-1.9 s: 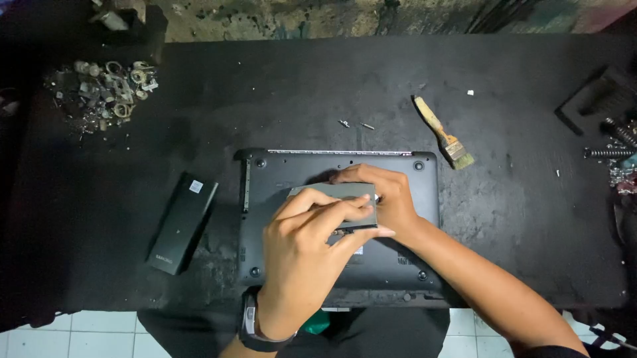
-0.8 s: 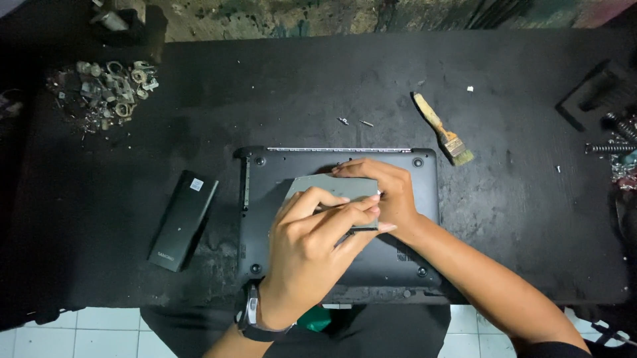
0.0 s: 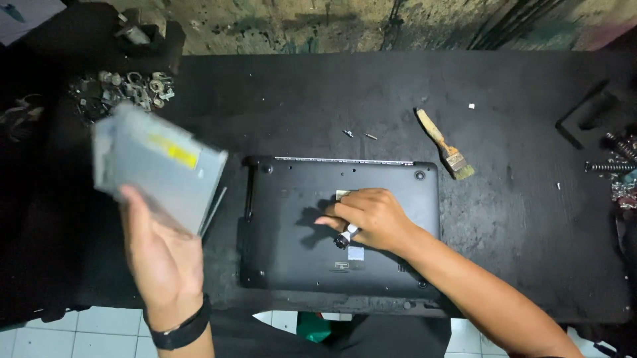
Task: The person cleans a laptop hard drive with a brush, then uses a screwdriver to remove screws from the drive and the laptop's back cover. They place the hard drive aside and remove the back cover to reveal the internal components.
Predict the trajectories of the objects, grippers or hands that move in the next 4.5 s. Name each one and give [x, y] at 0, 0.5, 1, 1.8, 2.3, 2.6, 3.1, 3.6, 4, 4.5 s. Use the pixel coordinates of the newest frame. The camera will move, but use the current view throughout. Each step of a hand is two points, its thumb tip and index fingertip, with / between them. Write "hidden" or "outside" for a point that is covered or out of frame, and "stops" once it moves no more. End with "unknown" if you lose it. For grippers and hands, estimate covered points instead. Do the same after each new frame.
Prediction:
silver slim laptop drive with yellow label: [159, 169] [353, 54] [338, 62] [270, 332] [297, 299] [315, 295] [282, 264] [281, 220] [291, 184] [334, 204]
black and silver screwdriver: [348, 233] [352, 234] [361, 230] [369, 190] [355, 139] [363, 148] [371, 154] [351, 235] stops
wooden-handled paintbrush: [445, 146] [445, 146] [445, 146] [445, 146] [445, 146] [445, 146] [445, 146] [445, 146] [437, 137] [438, 159]
left hand: [119, 192]/[131, 151] [340, 56]/[340, 50] [323, 77]/[322, 62] [253, 333]/[235, 303] [301, 311]/[287, 291] [307, 305]/[304, 295] [251, 264]/[238, 245] [281, 235]/[266, 202] [296, 199]/[296, 181] [292, 229]/[328, 198]
right hand: [318, 222]/[336, 218] [322, 217]/[350, 222] [327, 214]/[347, 216] [350, 167]/[355, 160] [362, 143]/[357, 128] [376, 154]/[368, 132] [369, 159]/[371, 139] [351, 252]/[341, 204] [421, 139]/[453, 133] [457, 161]/[466, 161]

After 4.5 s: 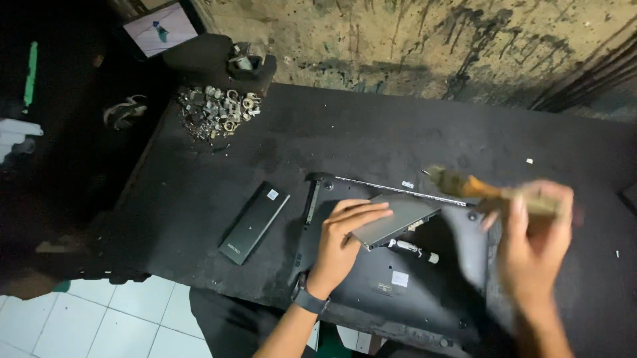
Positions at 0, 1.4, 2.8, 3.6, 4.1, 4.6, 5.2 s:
silver slim laptop drive with yellow label: [393, 219] [389, 221] [328, 210] [355, 207] [391, 227] [393, 231] [384, 237]
wooden-handled paintbrush: [498, 194] [443, 264] [434, 238] [450, 246] [411, 287] [494, 275] [476, 276]
left hand: [349, 235]/[390, 212] [370, 227]/[387, 214] [324, 221]/[332, 197] [362, 241]/[343, 196] [375, 256]/[367, 245] [377, 253]/[374, 240] [361, 251]/[364, 241]
right hand: [517, 198]/[525, 199] [459, 265]/[442, 290] [461, 246]/[462, 237] [464, 254]/[470, 248] [433, 294]/[420, 289] [508, 286]/[520, 278] [498, 278]/[509, 282]

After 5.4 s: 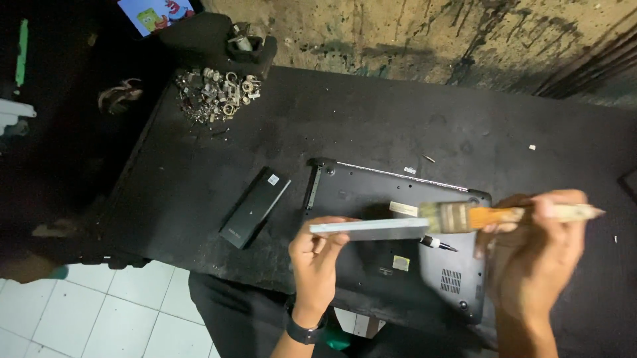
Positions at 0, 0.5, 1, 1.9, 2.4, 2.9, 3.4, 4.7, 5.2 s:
silver slim laptop drive with yellow label: [370, 229] [355, 220] [337, 205] [326, 245] [378, 255] [339, 243] [369, 227] [380, 209] [380, 214]
wooden-handled paintbrush: [506, 215] [506, 231] [488, 250] [507, 185] stops
small metal bracket: [410, 170] [410, 170] [410, 170] [410, 170] [410, 170] [410, 170] hidden [393, 205] [405, 204]
left hand: [342, 234]/[342, 222] [314, 225]/[319, 218] [297, 217]/[304, 192] [297, 252]/[291, 231] [352, 261]/[334, 248] [326, 241]/[323, 226] [355, 232]/[362, 206] [357, 234]/[344, 199] [389, 223]/[385, 212]
right hand: [541, 203]/[546, 211] [530, 220]/[528, 228] [514, 237]/[508, 240] [490, 163]/[521, 158] [417, 243]/[434, 255] [436, 175]/[436, 167] [420, 158]/[428, 157] [398, 207]/[398, 206] [413, 210]/[420, 200]

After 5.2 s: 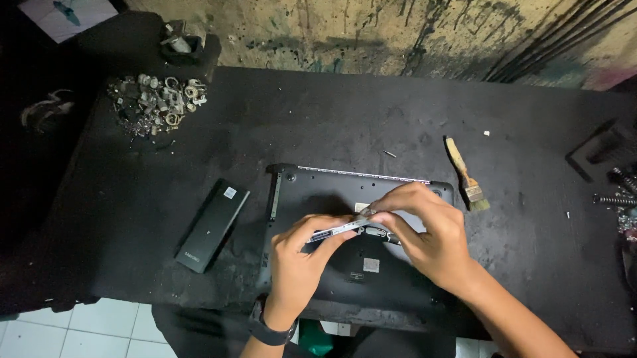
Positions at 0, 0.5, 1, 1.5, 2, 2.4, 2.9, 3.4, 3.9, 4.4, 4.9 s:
silver slim laptop drive with yellow label: [340, 227] [337, 236] [339, 238] [345, 237] [344, 237] stops
small metal bracket: [364, 214] [348, 230] [352, 231] [372, 226] [376, 229] [356, 236] [353, 237] stops
left hand: [351, 234]/[346, 223] [349, 241]/[343, 229] [350, 243]/[345, 233] [353, 247]/[347, 236] [351, 245]/[346, 237] [352, 247]/[345, 236] [352, 245]/[347, 233] [351, 246]/[348, 236] stops
right hand: [372, 219]/[378, 209] [349, 237]/[351, 229] [356, 238]/[351, 229] [381, 231]/[383, 224] [373, 245]/[372, 224] [352, 250]/[360, 234] [361, 240]/[362, 236] [361, 239]/[358, 234] [362, 246]/[356, 239] stops

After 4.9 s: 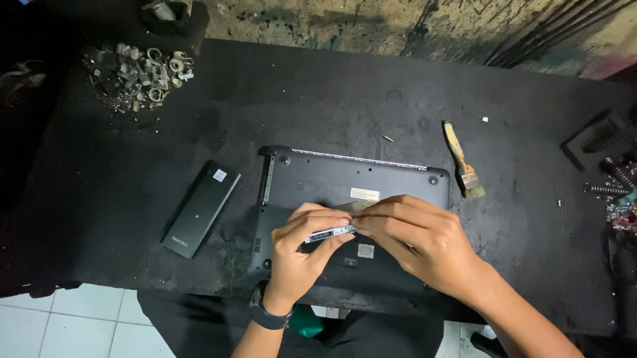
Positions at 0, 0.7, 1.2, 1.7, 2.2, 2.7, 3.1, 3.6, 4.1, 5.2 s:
silver slim laptop drive with yellow label: [340, 227] [344, 217] [341, 214] [340, 215] [336, 215] stops
black and silver screwdriver: hidden [387, 223] [410, 176] [312, 90] [304, 97] [307, 91] [409, 135] [409, 173] stops
left hand: [353, 236]/[347, 224] [345, 227]/[341, 219] [343, 224]/[339, 216] [341, 225]/[337, 217] [337, 221]/[335, 215] [336, 221]/[335, 214] [339, 220]/[335, 213] [344, 220]/[339, 210] stops
right hand: [364, 231]/[356, 224] [382, 237]/[391, 219] [421, 195]/[417, 170] [303, 102]/[325, 59] [294, 107]/[315, 72] [297, 102]/[322, 67] [397, 140]/[436, 98] [397, 184]/[439, 139] [395, 182]/[436, 139] [394, 183]/[444, 141]

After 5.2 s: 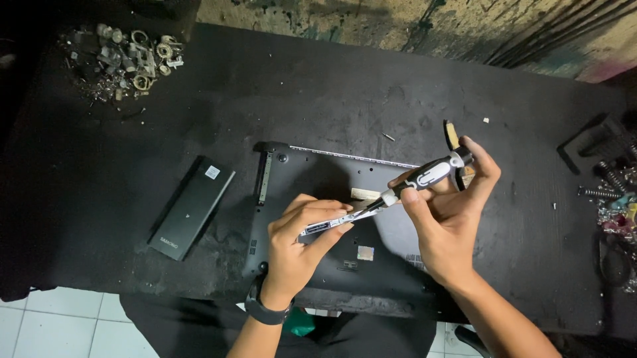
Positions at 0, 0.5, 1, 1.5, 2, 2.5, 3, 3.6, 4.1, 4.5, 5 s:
black and silver screwdriver: [423, 178] [423, 178] [432, 187] [426, 197] [424, 194] [425, 195] [424, 192] [429, 198] [404, 219] [375, 219] [366, 209]
right hand: [406, 189]/[461, 147] [405, 188]/[461, 148] [413, 195]/[480, 162] [412, 207]/[460, 165] [410, 202]/[455, 161] [408, 203]/[453, 165] [408, 201]/[455, 161] [409, 203]/[462, 170] [386, 223]/[426, 198] [358, 229]/[387, 206] [353, 227]/[366, 179]

